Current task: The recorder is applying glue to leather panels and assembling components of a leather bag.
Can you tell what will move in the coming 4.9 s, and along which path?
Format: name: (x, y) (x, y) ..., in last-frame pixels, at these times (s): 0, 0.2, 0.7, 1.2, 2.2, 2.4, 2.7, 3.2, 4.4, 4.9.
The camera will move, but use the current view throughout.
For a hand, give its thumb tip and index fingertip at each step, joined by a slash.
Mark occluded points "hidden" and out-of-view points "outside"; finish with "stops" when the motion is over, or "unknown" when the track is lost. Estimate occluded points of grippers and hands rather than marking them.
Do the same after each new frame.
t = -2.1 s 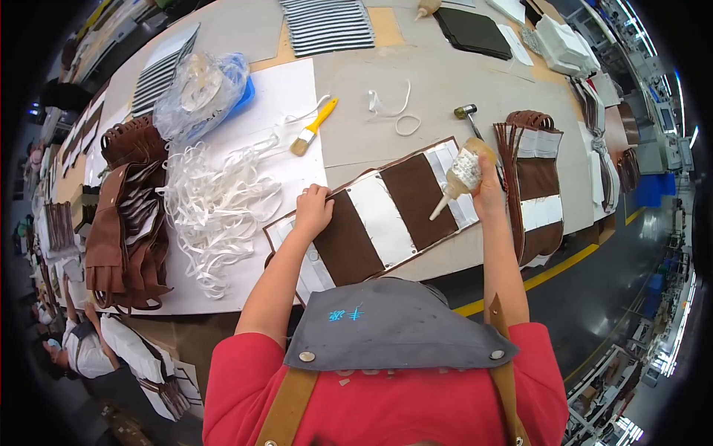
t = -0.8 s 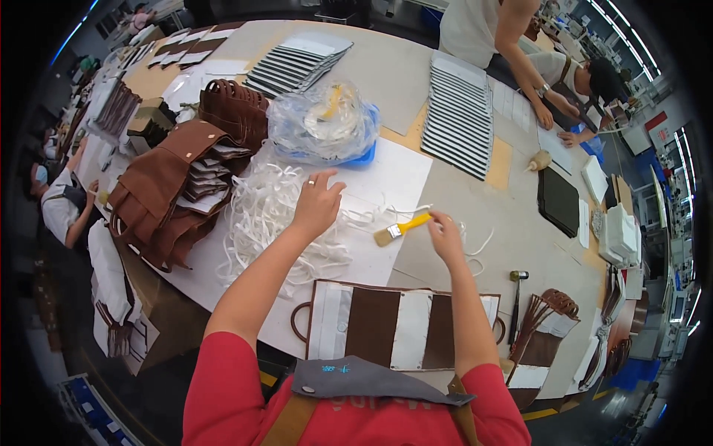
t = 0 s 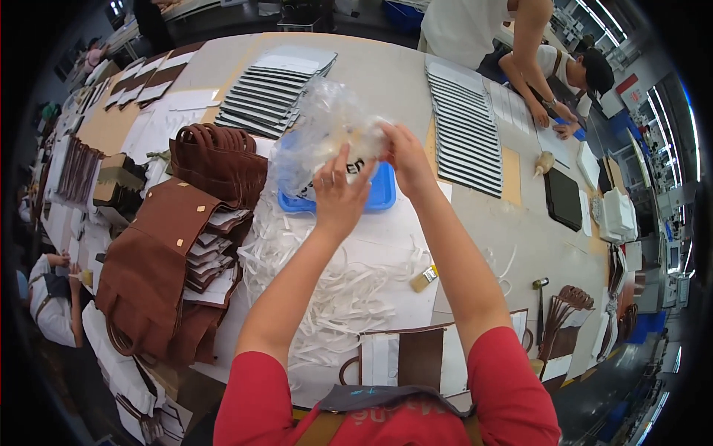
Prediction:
clear plastic bag: (326, 139) (303, 133) (273, 144) stops
narrow yellow glue brush: hidden hidden (359, 133) (379, 143) (388, 162) (395, 169) (397, 162) (400, 166) (397, 191) (403, 181)
left hand: (361, 186)/(369, 160) (321, 151)/(316, 121) (275, 197)/(263, 172) (290, 216)/(275, 188) (333, 308)/(336, 295) (333, 309)/(338, 296) (343, 312)/(349, 301) (340, 321)/(346, 311) (349, 347)/(355, 339) (360, 360)/(365, 352)
right hand: (384, 128)/(379, 134) (322, 112)/(322, 108) (352, 138)/(360, 119) (377, 139)/(381, 138) (400, 153)/(392, 157) (413, 168)/(405, 170) (414, 158)/(406, 160) (408, 164)/(404, 162) (398, 199)/(394, 189) (414, 182)/(408, 180)

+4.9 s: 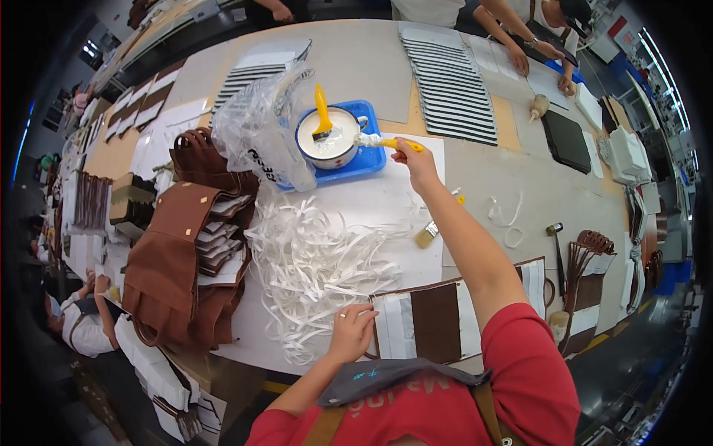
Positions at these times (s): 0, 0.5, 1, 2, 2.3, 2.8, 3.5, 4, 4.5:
narrow yellow glue brush: (389, 143) (449, 163) (517, 274) (502, 287) (491, 289) (506, 286) (483, 299) (499, 290) (478, 299)
left hand: (371, 323)/(375, 314) (379, 326)/(384, 317) (450, 295)/(452, 283) (453, 280)/(452, 283) (456, 280)/(456, 281) (454, 280)/(461, 280) (454, 279)/(458, 278) stops
right hand: (399, 141)/(395, 141) (455, 166)/(453, 159) (537, 277)/(526, 278) (505, 294)/(505, 287) (493, 296)/(494, 288) (505, 293)/(507, 285) (486, 308)/(490, 300) (499, 300)/(500, 291) (479, 311)/(480, 302)

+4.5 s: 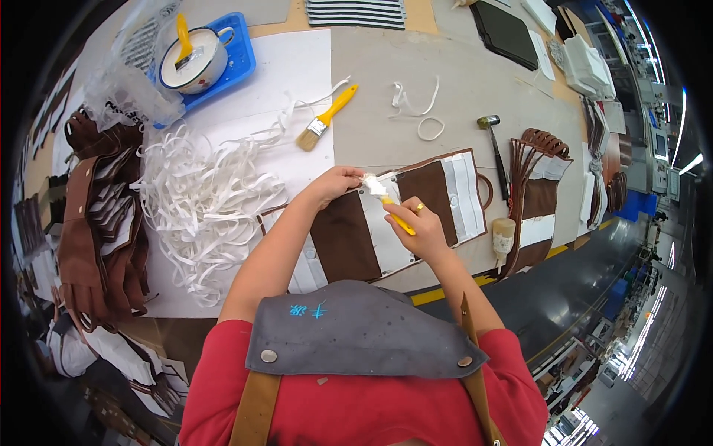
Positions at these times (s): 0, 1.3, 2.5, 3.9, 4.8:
narrow yellow glue brush: (389, 205) (377, 56) (219, 44) hidden hidden
left hand: (358, 182)/(366, 178) (351, 234)/(358, 224) (353, 221)/(354, 218) (422, 195)/(422, 171) (431, 191)/(424, 167)
right hand: (390, 220)/(389, 209) (393, 50)/(387, 48) (452, 158)/(450, 155) (444, 180)/(433, 168) (444, 176)/(433, 161)

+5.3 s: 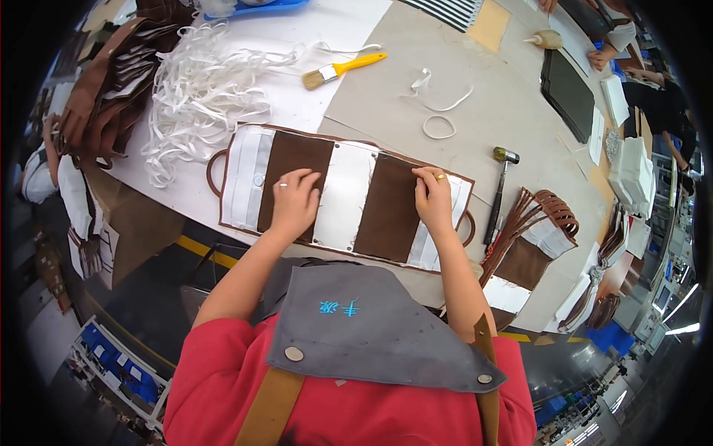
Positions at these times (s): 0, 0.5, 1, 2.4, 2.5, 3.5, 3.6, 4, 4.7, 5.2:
glue squeeze bottle: (475, 271) (475, 271) (475, 271) (475, 271) (475, 271) (462, 251) (445, 234) (374, 204) (368, 196) (323, 216)
brown and white leather bag panel: (344, 197) (345, 194) (346, 193) (348, 178) (350, 179) (341, 168) (337, 166) (340, 164) (312, 184) (316, 181)
left hand: (314, 194)/(316, 178) (269, 220)/(268, 203) (290, 257)/(293, 245) (329, 239)/(345, 232) (330, 239)/(346, 233) (318, 233)/(331, 224) (312, 229)/(326, 219) (327, 219)/(328, 215) (293, 234)/(291, 232) (299, 222)/(293, 227)
right hand: (421, 182)/(417, 173) (383, 252)/(379, 246) (353, 259)/(350, 248) (361, 235)/(357, 232) (362, 235)/(358, 231) (485, 240)/(471, 231) (474, 223)/(456, 212) (393, 203)/(405, 181) (388, 191)/(390, 175) (337, 212)/(346, 188)

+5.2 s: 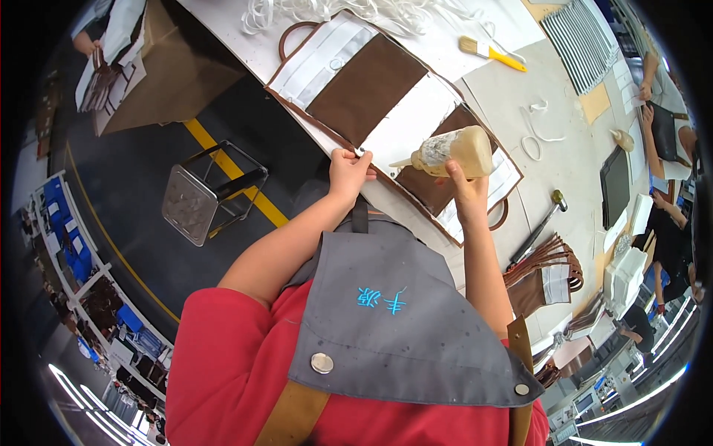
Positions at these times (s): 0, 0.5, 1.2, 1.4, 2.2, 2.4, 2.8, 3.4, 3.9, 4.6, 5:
glue squeeze bottle: (452, 154) (445, 143) (430, 141) (438, 146) (444, 134) (442, 128) (506, 197) (485, 266) stops
left hand: (368, 153)/(356, 155) (364, 156)/(366, 158) (368, 154)/(374, 156) (367, 152)/(374, 154) (365, 150)/(372, 150) (366, 150)/(373, 150) (358, 156)/(364, 158) (353, 161)/(356, 166) (345, 183)/(356, 158) (347, 186)/(361, 164) (341, 179)/(356, 159)
right hand: (447, 161)/(453, 146) (434, 152)/(449, 131) (415, 159)/(452, 123) (416, 172)/(460, 125) (426, 154)/(455, 118) (428, 143)/(454, 116) (504, 197)/(512, 192) (394, 192)/(400, 179) (365, 165)/(377, 161) (381, 187)/(372, 168) (376, 184)/(374, 159)

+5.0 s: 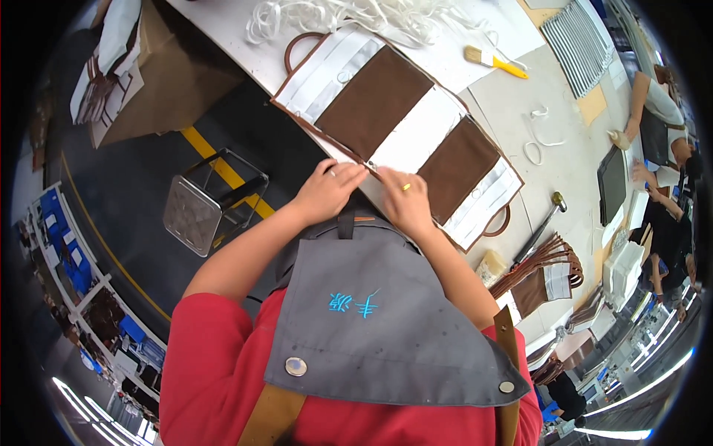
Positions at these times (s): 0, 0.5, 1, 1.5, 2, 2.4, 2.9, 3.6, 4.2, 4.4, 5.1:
brown and white leather bag panel: (418, 132) (423, 141) (409, 145) (409, 145) (408, 144) (411, 143) (406, 145) (408, 145) (409, 146) (407, 146) (402, 151)
left hand: (351, 190)/(366, 170) (397, 154)/(409, 139) (436, 113)/(449, 107) (432, 114)/(445, 114) (426, 116)/(441, 115) (419, 107)/(436, 96) (411, 110)/(426, 108) (404, 109)/(421, 101) (431, 132)/(450, 120) (433, 134)/(452, 123) (434, 136)/(447, 130)
right hand: (385, 194)/(383, 170) (458, 147)/(467, 133) (452, 128)/(455, 114) (453, 132)/(454, 119) (452, 143)/(446, 122) (447, 124)/(450, 105) (434, 133)/(431, 116) (439, 129)/(437, 116) (460, 141)/(465, 128) (460, 144)/(460, 129) (472, 160)/(473, 145)

